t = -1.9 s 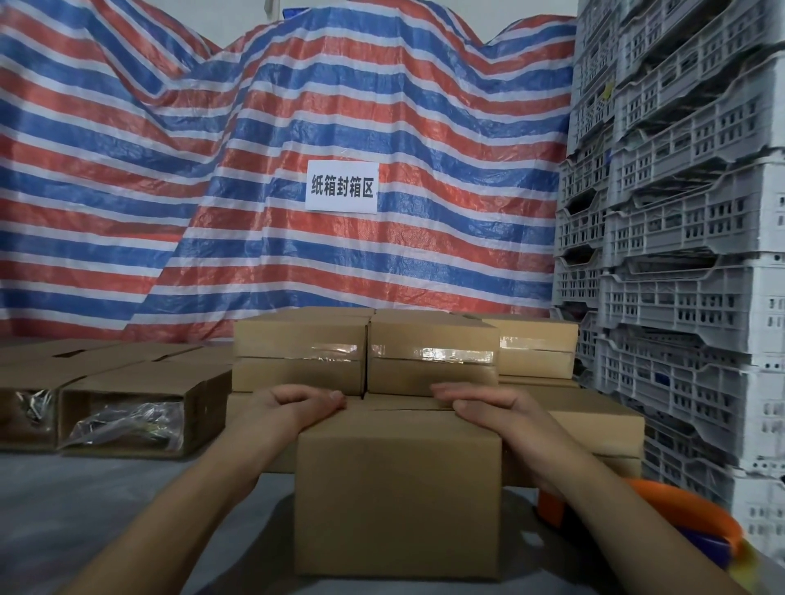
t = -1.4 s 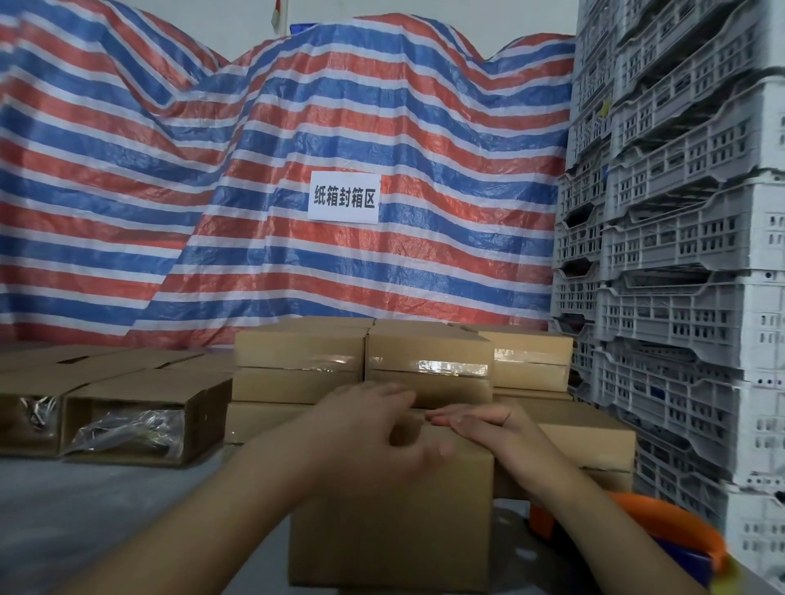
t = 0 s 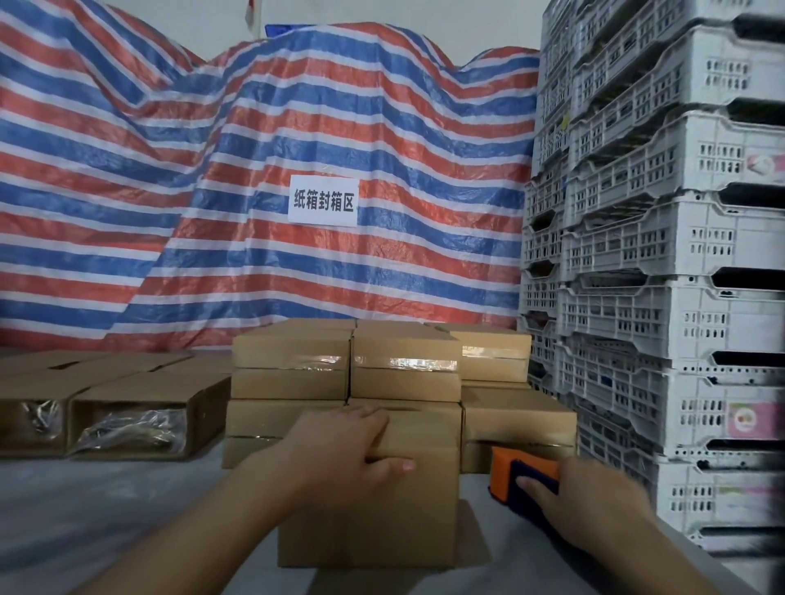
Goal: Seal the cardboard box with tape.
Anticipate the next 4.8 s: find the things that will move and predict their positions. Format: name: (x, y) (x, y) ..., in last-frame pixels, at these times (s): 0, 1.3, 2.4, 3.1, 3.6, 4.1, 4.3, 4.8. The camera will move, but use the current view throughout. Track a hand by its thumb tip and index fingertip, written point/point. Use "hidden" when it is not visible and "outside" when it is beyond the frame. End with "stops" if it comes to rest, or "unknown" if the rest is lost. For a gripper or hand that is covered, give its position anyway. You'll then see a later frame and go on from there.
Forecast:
orange and blue tape dispenser: (552, 497) (390, 381) (421, 390) (392, 394) (392, 397) (396, 398) (393, 399) (477, 414)
left hand: (412, 462)/(393, 407) (306, 329)/(349, 373) (284, 375)/(287, 393) (273, 430)/(272, 435) (292, 431)/(291, 463) (312, 397)/(309, 428) (312, 408)/(306, 436) (318, 410)/(312, 430)
right hand: (514, 465)/(550, 477) (383, 315)/(382, 345) (379, 337)/(379, 351) (350, 354)/(366, 376) (347, 353)/(352, 373) (352, 357)/(350, 366) (346, 359)/(363, 379) (422, 370)/(421, 371)

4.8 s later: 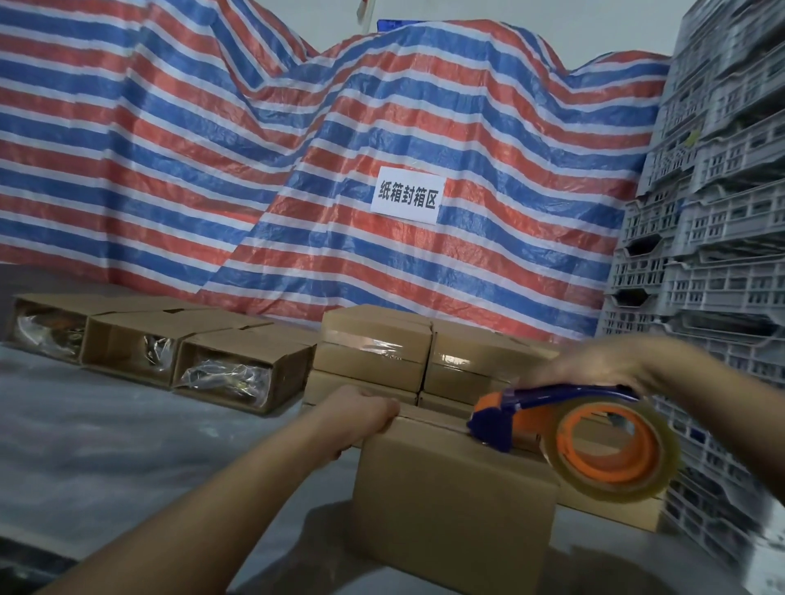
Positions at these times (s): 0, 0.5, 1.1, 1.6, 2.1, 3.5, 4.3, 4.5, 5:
brown cardboard box: (456, 501) (450, 511) (442, 503) (435, 503) (434, 503) (428, 499) (456, 480) (563, 401) (626, 383)
orange and blue tape dispenser: (583, 438) (581, 442) (652, 472) (706, 443) (686, 544) (660, 546) stops
left hand: (401, 397)/(392, 415) (487, 491)/(464, 423) (525, 484)/(498, 402) (558, 511)/(527, 422) (558, 512)/(558, 435) (553, 507)/(531, 406) (423, 416)/(416, 401) (534, 335)/(513, 324) (641, 396)/(605, 314)
right hand: (514, 380)/(507, 380) (513, 389)/(531, 416) (575, 407)/(604, 441) (620, 390)/(641, 422) (611, 510)/(641, 500) (536, 402)/(513, 397) (531, 469)/(568, 418) (675, 378)/(644, 374) (693, 352)/(676, 385)

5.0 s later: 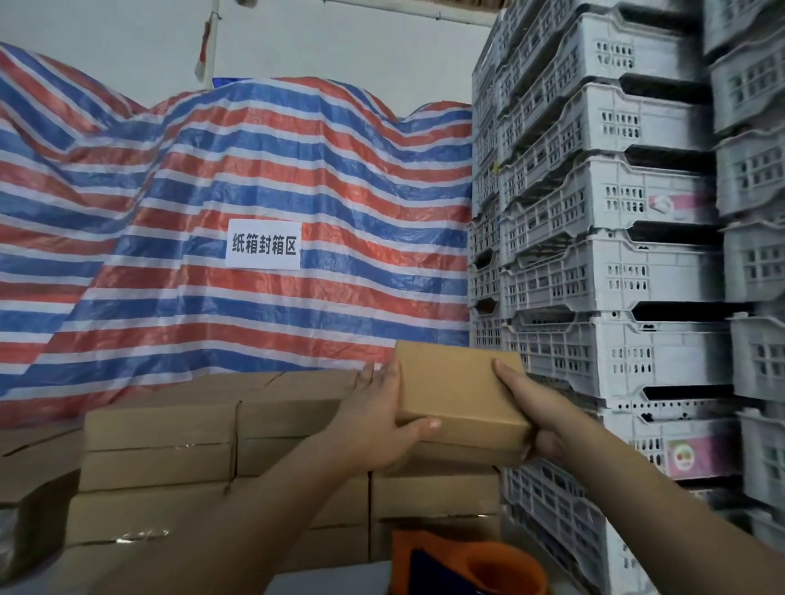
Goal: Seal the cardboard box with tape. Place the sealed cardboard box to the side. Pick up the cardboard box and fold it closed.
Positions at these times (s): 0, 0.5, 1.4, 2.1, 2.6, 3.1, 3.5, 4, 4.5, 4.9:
brown cardboard box: (459, 400) (429, 420) (442, 421) stops
brown cardboard box: (31, 497) (31, 497) (31, 497) (31, 497) (31, 497) (2, 508) outside (0, 589) (254, 551) (245, 541)
left hand: (440, 422)/(402, 343) (415, 399)/(391, 400) (302, 390)/(291, 408) outside outside outside outside outside (165, 467)/(160, 465) (124, 443)/(161, 478)
right hand: (490, 360)/(491, 394) (472, 371)/(461, 408) (382, 354)/(387, 384) (99, 512)/(78, 577) outside outside/(14, 494) outside (12, 461)/(34, 453) (252, 466)/(264, 461) (310, 412)/(277, 454)

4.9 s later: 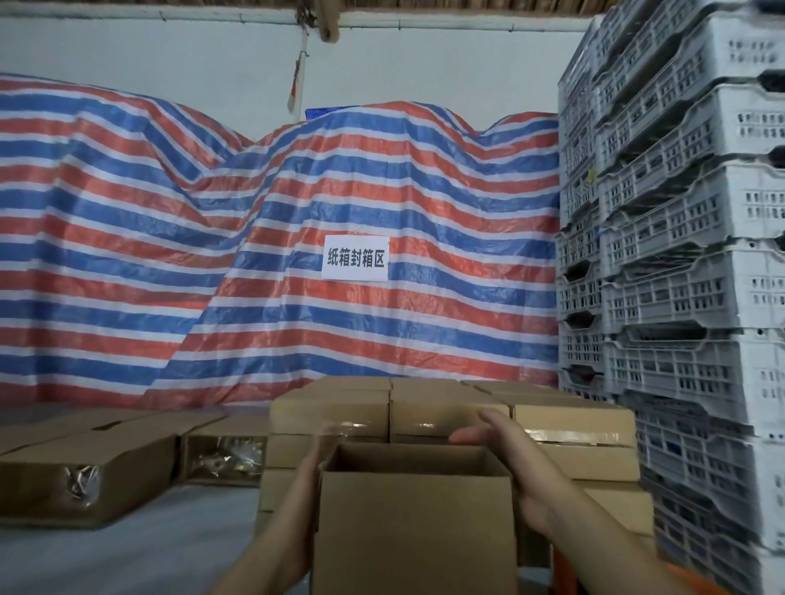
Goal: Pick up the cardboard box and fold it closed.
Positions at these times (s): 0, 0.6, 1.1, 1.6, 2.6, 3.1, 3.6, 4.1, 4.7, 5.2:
orange and blue tape dispenser: (669, 581) (669, 581) (669, 581) (669, 581) (669, 581) (669, 581) (669, 581) (669, 581) (669, 581) outside
brown cardboard box: (415, 525) (415, 569) (415, 566) (411, 563) (415, 568) (424, 577) (425, 582) (423, 584) (422, 589) (419, 579)
left hand: (335, 426)/(367, 458) (316, 443)/(363, 477) (334, 459)/(362, 484) (352, 491)/(342, 462) (328, 445)/(366, 491) (361, 486)/(379, 488) (362, 494)/(351, 445) (353, 491)/(364, 478) (491, 546)/(461, 467) (483, 540)/(454, 476)
right hand: (475, 412)/(448, 448) (487, 467)/(469, 519) (495, 466)/(471, 516) (498, 464)/(466, 501) (468, 488)/(457, 521) (478, 468)/(458, 485) (481, 500)/(477, 487) (482, 476)/(457, 461) (471, 489)/(454, 488) (527, 507)/(546, 515)

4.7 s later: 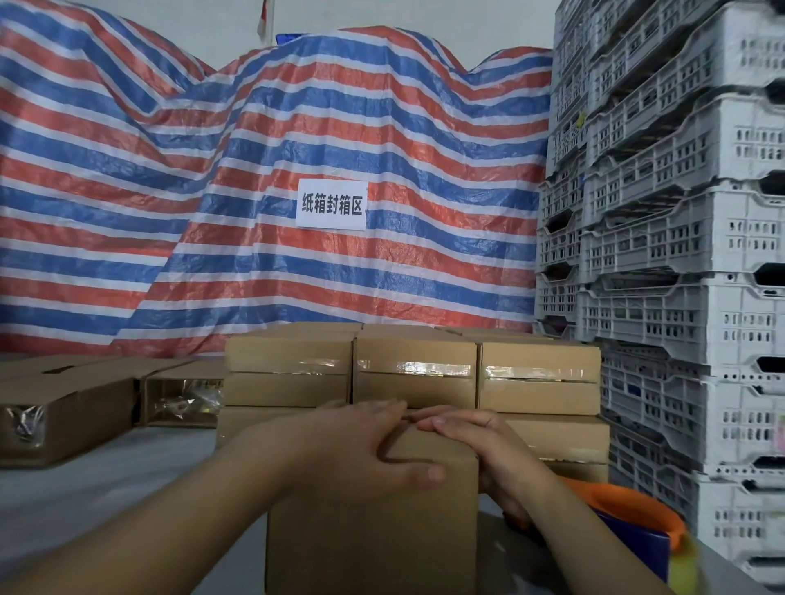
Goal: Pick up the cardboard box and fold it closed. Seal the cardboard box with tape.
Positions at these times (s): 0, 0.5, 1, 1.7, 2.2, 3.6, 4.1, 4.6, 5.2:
orange and blue tape dispenser: (623, 530) (576, 520) (577, 520) (455, 348) (391, 369) (384, 387) (377, 389) stops
brown cardboard box: (373, 513) (370, 504) (370, 511) (370, 507) (370, 496) (378, 495) (378, 495) (384, 490) (380, 499)
left hand: (441, 470)/(419, 399) (434, 465)/(412, 408) (438, 465)/(410, 408) (365, 367)/(390, 403) (321, 321)/(366, 367) (252, 423)/(257, 439) (267, 444)/(270, 462) (281, 441)/(285, 484) (302, 411)/(298, 438)
right hand: (428, 419)/(411, 419) (484, 437)/(503, 444) (521, 497)/(561, 452) (455, 285)/(437, 319) (383, 301)/(392, 336) (340, 341)/(374, 368) (337, 349)/(371, 371) (338, 350)/(362, 370) (338, 353)/(374, 373)

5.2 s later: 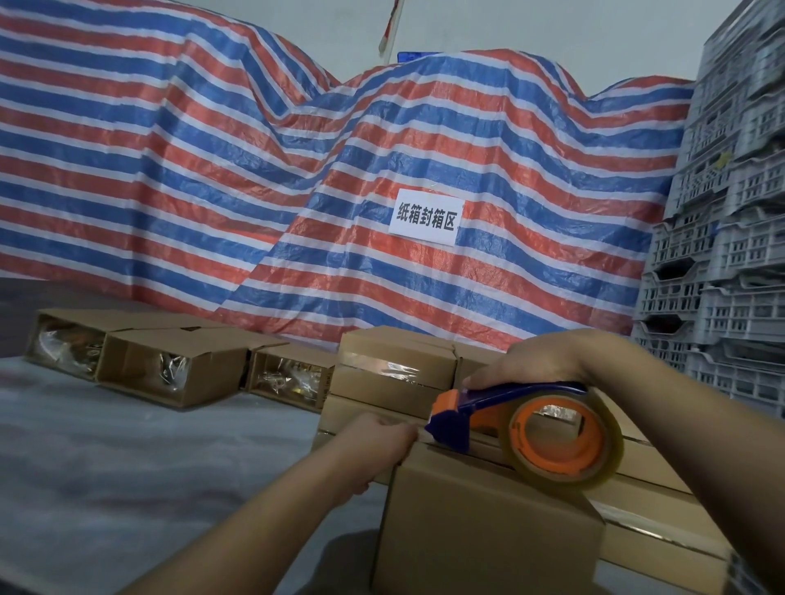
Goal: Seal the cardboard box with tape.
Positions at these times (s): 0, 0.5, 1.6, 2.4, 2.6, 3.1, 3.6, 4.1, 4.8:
orange and blue tape dispenser: (535, 429) (644, 469) (711, 514) (740, 484) outside outside outside outside outside
brown cardboard box: (488, 525) (490, 527) (489, 539) (484, 541) (486, 542) (486, 538) (486, 537) (482, 536) (496, 536)
left hand: (413, 418)/(402, 442) (415, 424)/(407, 450) (532, 513)/(505, 448) (602, 550)/(568, 467) (604, 549)/(570, 465) (600, 547)/(593, 471) (599, 546)/(590, 470) (601, 548)/(584, 481) (439, 429)/(423, 391)
right hand: (460, 372)/(489, 399) (549, 410)/(581, 431) (614, 434)/(653, 472) (643, 418)/(675, 454) (674, 436)/(713, 471) (635, 541)/(697, 554) (652, 574)/(681, 569) (562, 396)/(539, 399) (598, 444)/(544, 432)

